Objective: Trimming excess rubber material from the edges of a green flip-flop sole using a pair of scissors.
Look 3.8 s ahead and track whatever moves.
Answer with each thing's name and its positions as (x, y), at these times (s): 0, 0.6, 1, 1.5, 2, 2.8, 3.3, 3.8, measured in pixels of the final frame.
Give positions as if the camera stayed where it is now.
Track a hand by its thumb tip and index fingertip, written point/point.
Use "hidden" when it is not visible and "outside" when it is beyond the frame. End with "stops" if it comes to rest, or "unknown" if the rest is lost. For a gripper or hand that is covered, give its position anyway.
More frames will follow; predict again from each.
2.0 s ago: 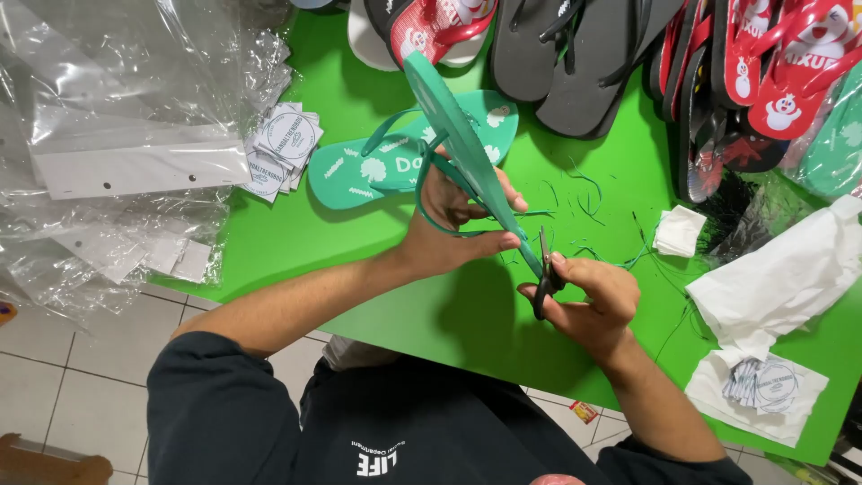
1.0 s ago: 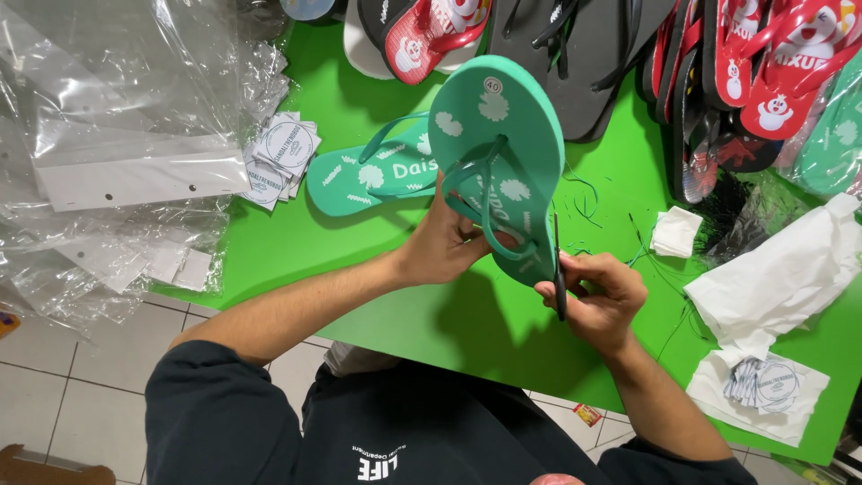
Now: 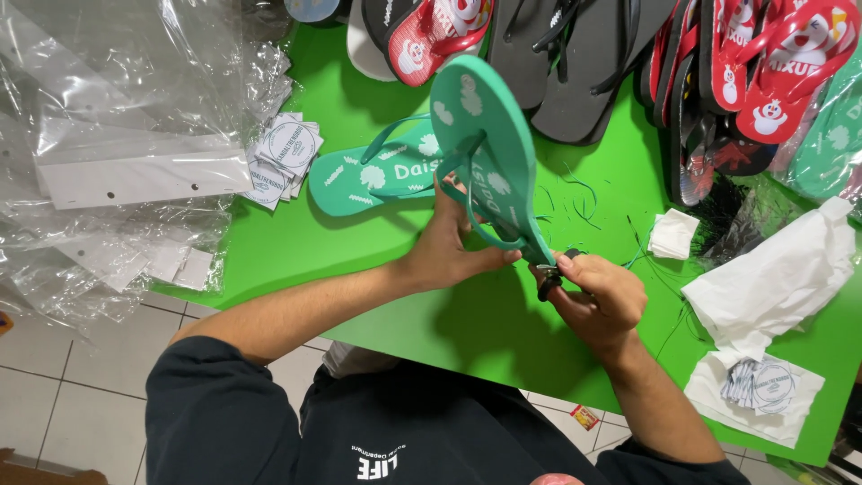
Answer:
green flip-flop: (494, 162) (475, 174) (497, 174) (522, 193) (506, 250) (495, 165) (469, 194) (438, 143)
black-handled scissors: (551, 272) (543, 279) (531, 296) (543, 287) (643, 251) (618, 233) (583, 247) (577, 250)
left hand: (515, 258)/(476, 167) (519, 244)/(467, 153) (496, 234)/(466, 161) (498, 247)/(507, 175) (496, 217)/(540, 246) (497, 243)/(523, 213) (541, 267)/(548, 185) (508, 226)/(504, 223)
right hand: (536, 268)/(557, 261) (545, 276)/(542, 279) (520, 302)/(528, 286) (527, 303)/(546, 277) (612, 239)/(675, 238) (575, 247)/(617, 218) (544, 264)/(578, 236) (552, 255)/(582, 226)

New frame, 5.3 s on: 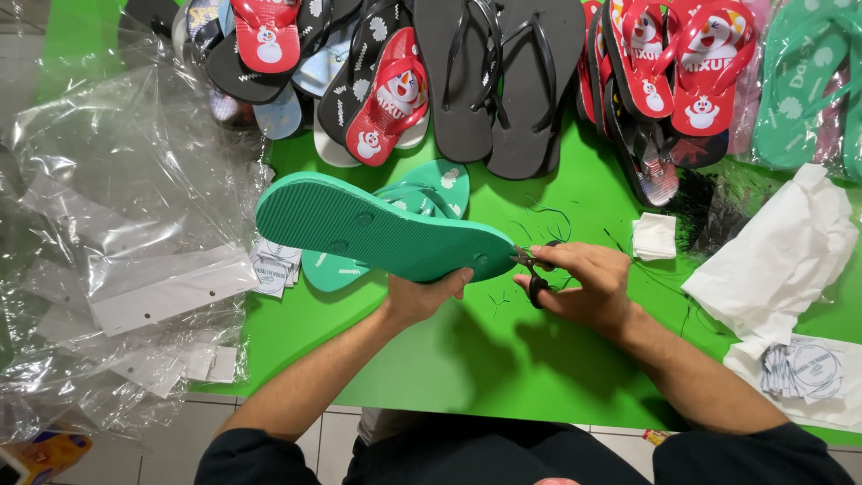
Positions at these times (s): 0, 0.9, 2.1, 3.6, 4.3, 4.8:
left hand: (472, 267)/(464, 290) (482, 260)/(481, 280) (484, 271)/(484, 292) (478, 265)/(479, 282) (474, 260)/(476, 276) (486, 262)/(478, 288)
right hand: (520, 276)/(528, 251) (525, 276)/(543, 251) (537, 277)/(547, 263) stops

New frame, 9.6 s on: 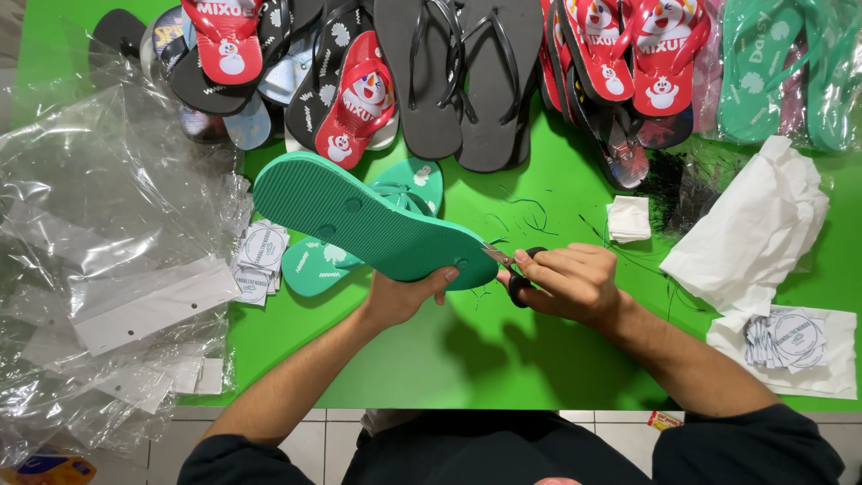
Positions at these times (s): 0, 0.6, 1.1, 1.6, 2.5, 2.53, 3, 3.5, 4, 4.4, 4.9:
green flip-flop: (373, 224) (376, 224) (376, 223) (380, 223) (384, 221) (383, 221) (383, 221) (387, 223) stops

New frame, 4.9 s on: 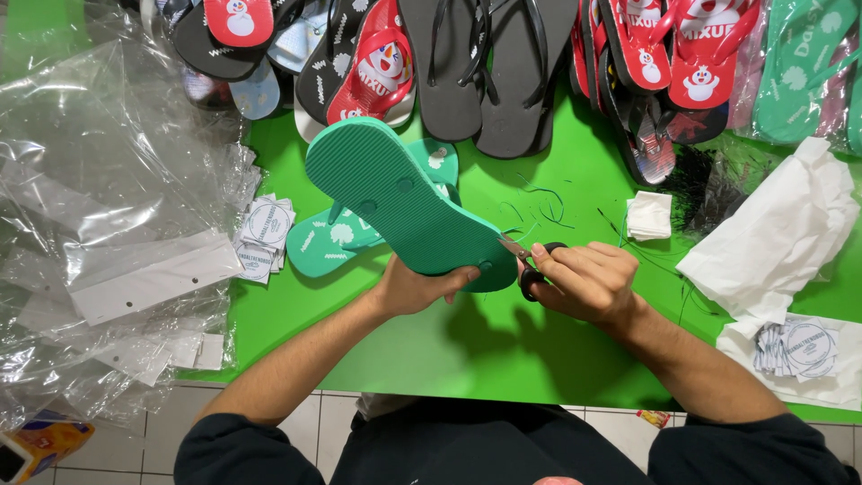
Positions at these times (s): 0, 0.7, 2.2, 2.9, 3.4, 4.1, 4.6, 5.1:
green flip-flop: (407, 205) (412, 206) (416, 207) (423, 209) (423, 208) (427, 210) (429, 208) (434, 209)

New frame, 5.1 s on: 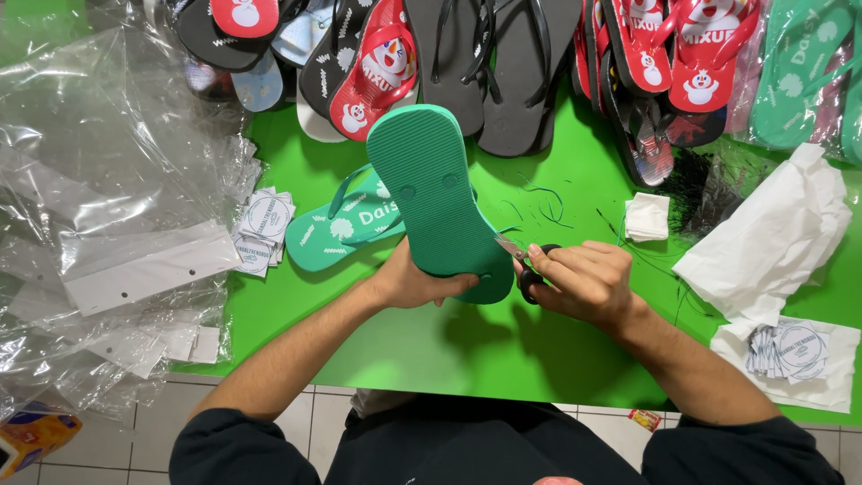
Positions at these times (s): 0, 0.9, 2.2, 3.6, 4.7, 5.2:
left hand: (475, 280)/(460, 280) (475, 282)/(464, 278) (476, 285)/(464, 274) (474, 283)/(465, 270) (475, 278)/(472, 249) (476, 275)/(467, 261)
right hand: (530, 277)/(531, 258) (527, 279)/(530, 260) (526, 273)/(531, 263) (520, 263)/(535, 267) (515, 273)/(523, 256) (516, 286)/(517, 239)

